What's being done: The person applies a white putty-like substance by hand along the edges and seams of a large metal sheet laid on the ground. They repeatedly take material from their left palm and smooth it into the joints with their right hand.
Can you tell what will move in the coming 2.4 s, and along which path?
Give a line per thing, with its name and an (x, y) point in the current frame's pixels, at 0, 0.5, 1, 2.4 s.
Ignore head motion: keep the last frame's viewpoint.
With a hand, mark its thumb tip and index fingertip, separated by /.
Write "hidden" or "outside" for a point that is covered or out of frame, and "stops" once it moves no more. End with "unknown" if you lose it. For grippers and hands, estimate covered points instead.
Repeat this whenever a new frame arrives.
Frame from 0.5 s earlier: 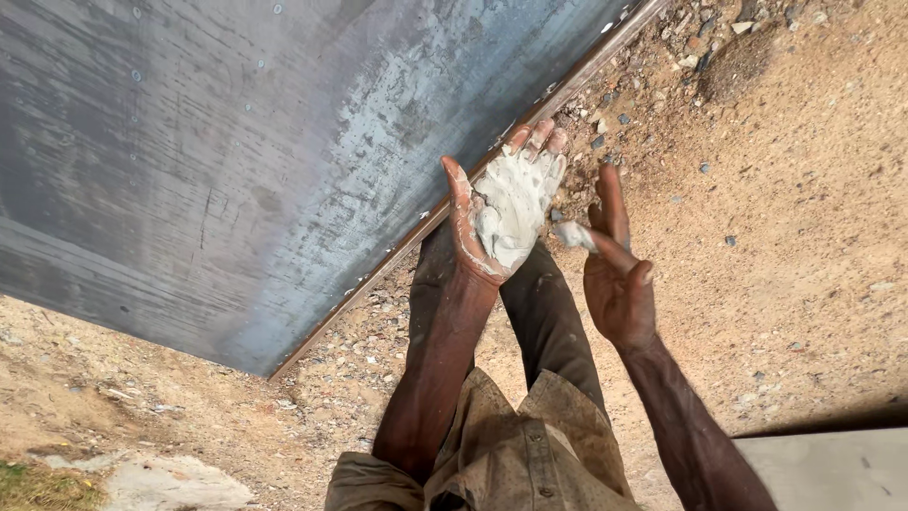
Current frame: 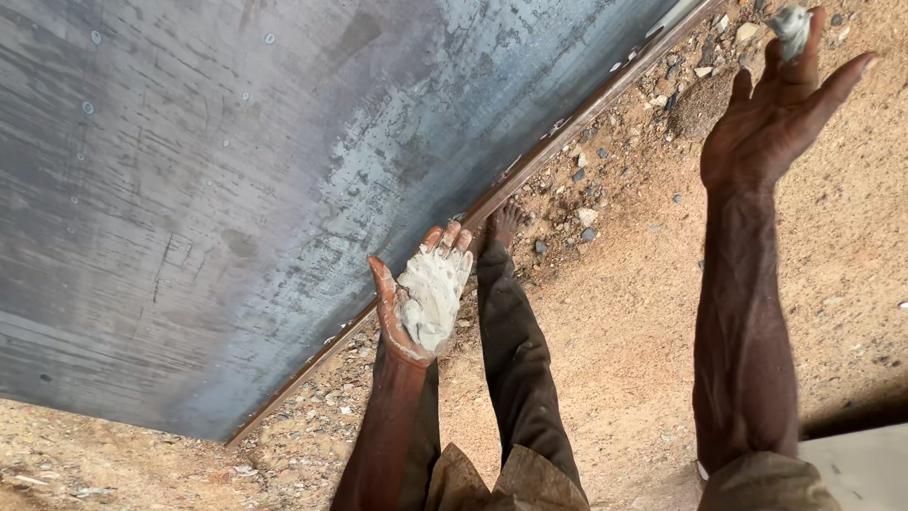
lump of white putty: (433, 295) (420, 316) stops
left hand: (367, 259)/(440, 227) (361, 283)/(429, 258) (361, 286)/(427, 259) (354, 285)/(422, 255)
right hand: (860, 89)/(817, 11) outside outside (768, 41)/outside

